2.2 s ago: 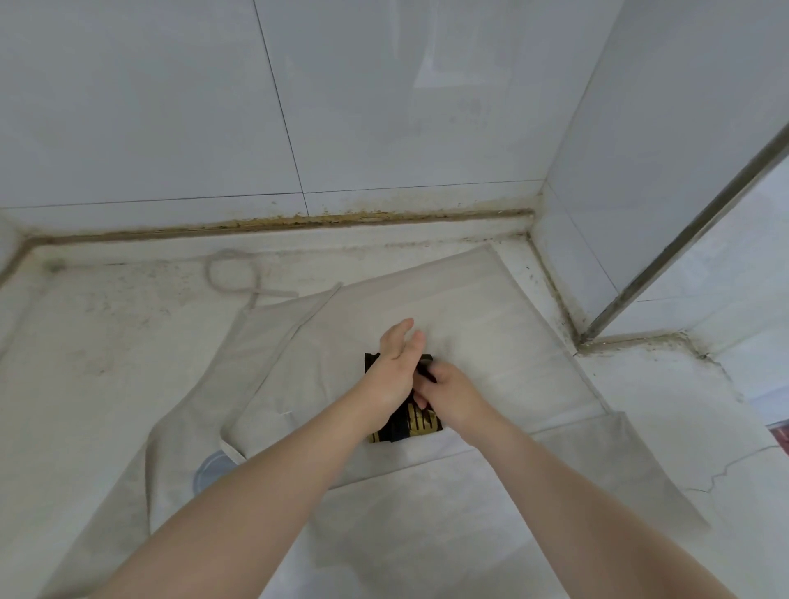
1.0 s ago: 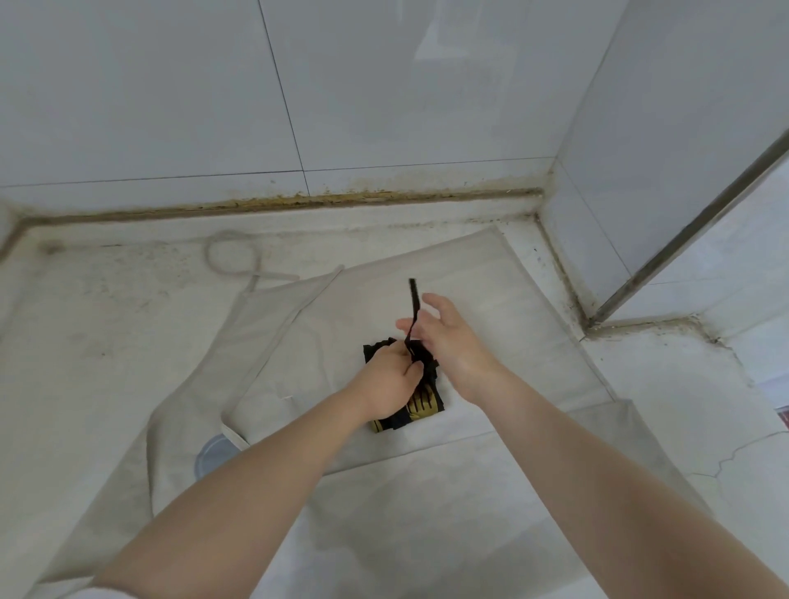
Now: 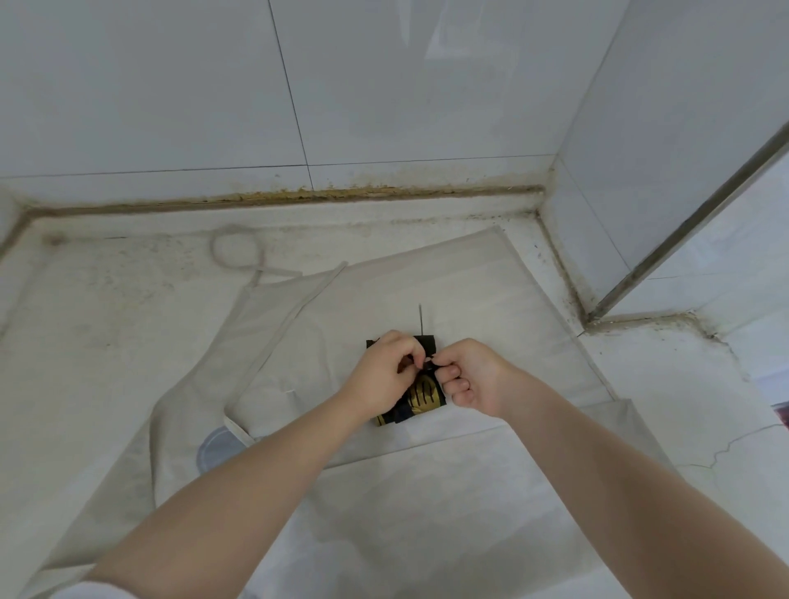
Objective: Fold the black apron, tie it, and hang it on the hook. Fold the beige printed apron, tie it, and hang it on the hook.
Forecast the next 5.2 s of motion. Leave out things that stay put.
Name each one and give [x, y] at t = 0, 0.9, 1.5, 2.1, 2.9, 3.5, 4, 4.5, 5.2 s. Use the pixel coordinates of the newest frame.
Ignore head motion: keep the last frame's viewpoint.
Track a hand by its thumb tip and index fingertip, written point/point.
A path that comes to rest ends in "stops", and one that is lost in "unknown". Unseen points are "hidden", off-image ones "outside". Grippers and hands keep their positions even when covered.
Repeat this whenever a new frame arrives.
black apron with gold print: [408, 382] [410, 372] [425, 351] [430, 302] outside hidden hidden hidden hidden
left hand: [408, 367]/[419, 366] [404, 331]/[395, 338] [409, 319]/[403, 317] [438, 239]/[438, 258] outside unknown
right hand: [437, 364]/[438, 362] [449, 351]/[451, 364] [457, 313]/[476, 317] [437, 253]/[438, 229] unknown

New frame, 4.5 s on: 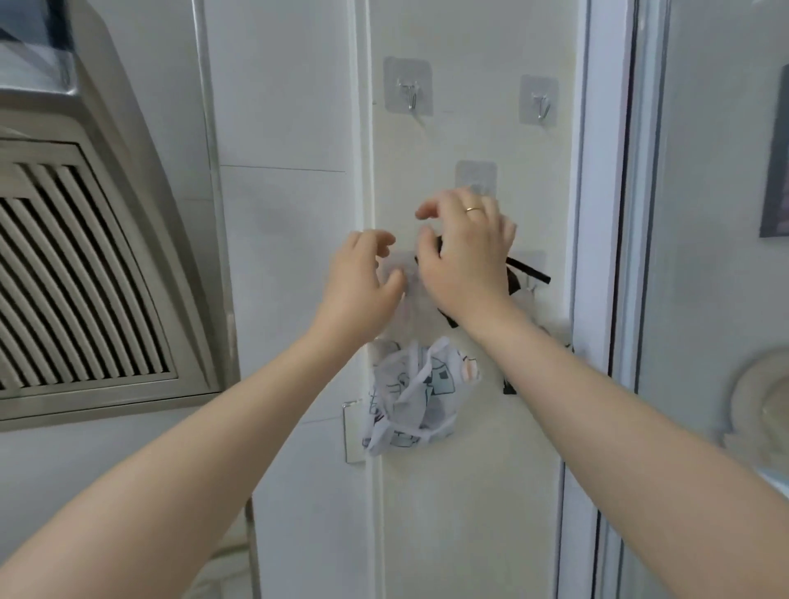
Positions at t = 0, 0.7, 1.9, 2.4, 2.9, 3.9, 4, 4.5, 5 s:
left hand: [396, 261]/[397, 238] outside outside outside outside outside outside outside outside
right hand: [433, 226]/[422, 212] outside outside outside outside outside outside outside outside

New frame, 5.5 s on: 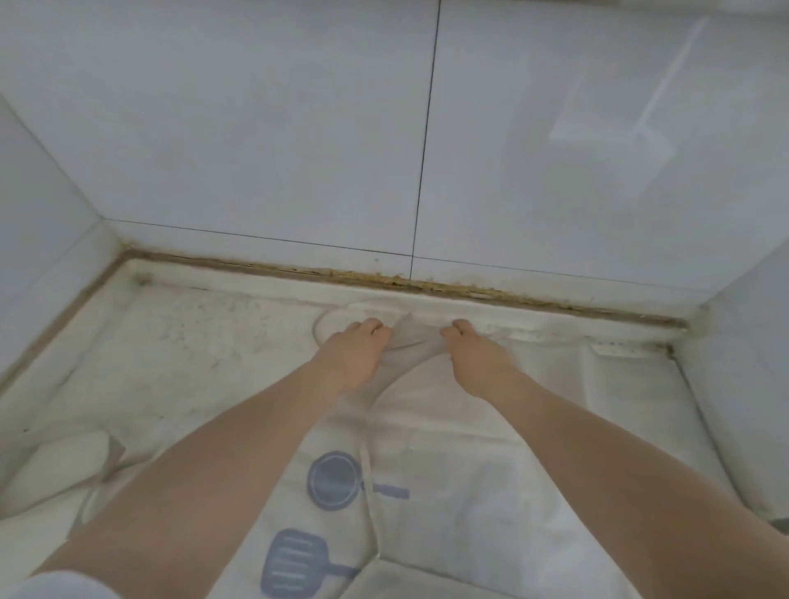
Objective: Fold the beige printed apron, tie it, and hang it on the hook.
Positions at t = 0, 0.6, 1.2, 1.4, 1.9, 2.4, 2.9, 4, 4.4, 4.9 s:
beige printed apron: [438, 519] [442, 508] outside outside [372, 590] outside outside outside outside [386, 584]
left hand: [370, 351]/[385, 329] [421, 366]/[428, 296] [389, 460]/[398, 453] [359, 514]/[351, 525] [315, 512]/[331, 500] [408, 471]/[416, 448] [464, 454]/[451, 444] [423, 501]/[433, 459] outside/[320, 486] outside/[354, 503]
right hand: [466, 357]/[446, 331] [467, 359]/[440, 346] [467, 412]/[490, 453] [439, 396]/[416, 438] [480, 533]/[501, 475] [633, 502]/[630, 469] [623, 465]/[615, 512] [520, 523]/[496, 502] [461, 528]/[428, 492] [436, 440]/[439, 432]

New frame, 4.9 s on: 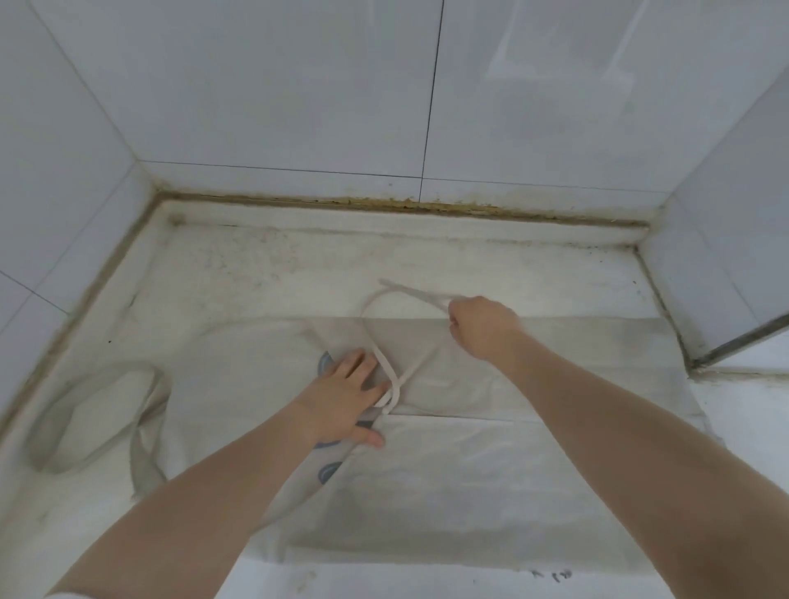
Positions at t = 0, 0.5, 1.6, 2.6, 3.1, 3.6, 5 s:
beige printed apron: [425, 422] [428, 415] [439, 424] [432, 398] [426, 392] [425, 392] [446, 397]
left hand: [384, 440]/[392, 376] [392, 430]/[393, 360] [423, 544]/[418, 470] [355, 465]/[369, 469] [363, 388]/[373, 369] [487, 443]/[458, 429] [560, 446]/[547, 428]
right hand: [456, 316]/[456, 314] [395, 340]/[415, 333] [501, 532]/[462, 462] [506, 423]/[495, 410] [461, 418]/[468, 416] [571, 435]/[558, 427] [655, 418]/[648, 413]

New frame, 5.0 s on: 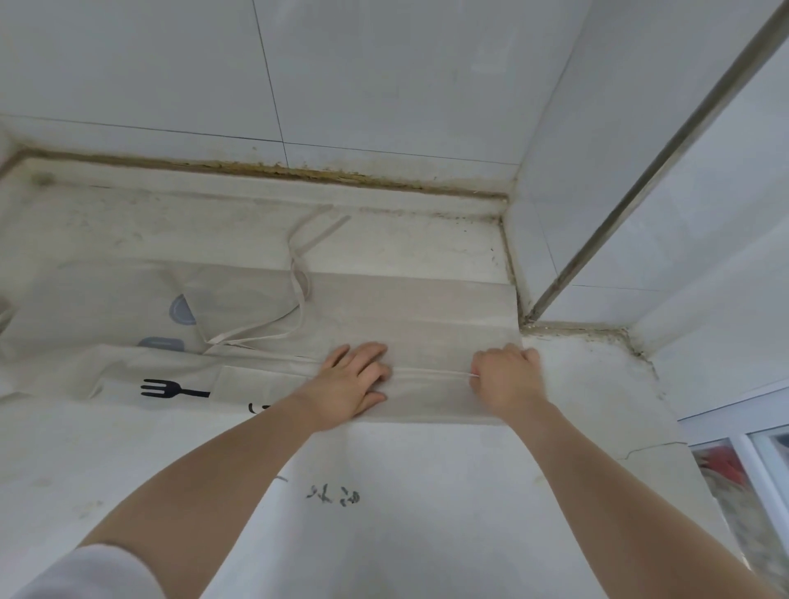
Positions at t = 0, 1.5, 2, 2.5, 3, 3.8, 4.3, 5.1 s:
beige printed apron: [277, 346] [278, 348] [282, 361] [269, 352] [269, 345] [283, 345] [270, 337] [273, 295]
left hand: [384, 392]/[380, 378] [269, 366]/[310, 293] [244, 394]/[277, 304] [237, 357]/[240, 294] [170, 295]/[129, 269] [297, 371]/[301, 303] [210, 340]/[235, 314] [111, 263]/[105, 284]
right hand: [476, 367]/[476, 365] [329, 280]/[332, 278] [314, 345]/[267, 321] [274, 348]/[292, 298] [246, 333]/[295, 299] [355, 334]/[382, 304] [216, 343]/[244, 311] [241, 297]/[264, 262]

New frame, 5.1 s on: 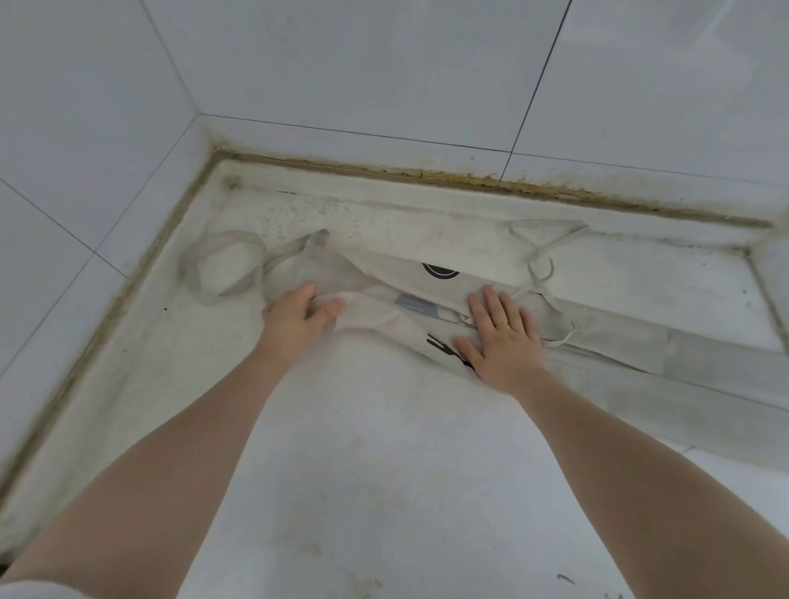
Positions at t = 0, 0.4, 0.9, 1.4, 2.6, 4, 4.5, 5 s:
beige printed apron: [505, 340] [507, 342] [509, 359] [509, 360] [512, 384] [492, 357] [501, 369] [487, 370]
left hand: [339, 294]/[321, 313] [328, 329]/[299, 302] [471, 381]/[462, 326] [466, 383]/[454, 334] [496, 449]/[456, 382] [436, 321]/[446, 299] [502, 367]/[470, 334] [656, 402]/[613, 350]
right hand: [455, 333]/[473, 291] [464, 346]/[472, 299] [469, 362]/[471, 313] [547, 325]/[545, 343] [517, 432]/[500, 386] [507, 326]/[521, 331] [552, 351]/[567, 353] [615, 372]/[618, 362]

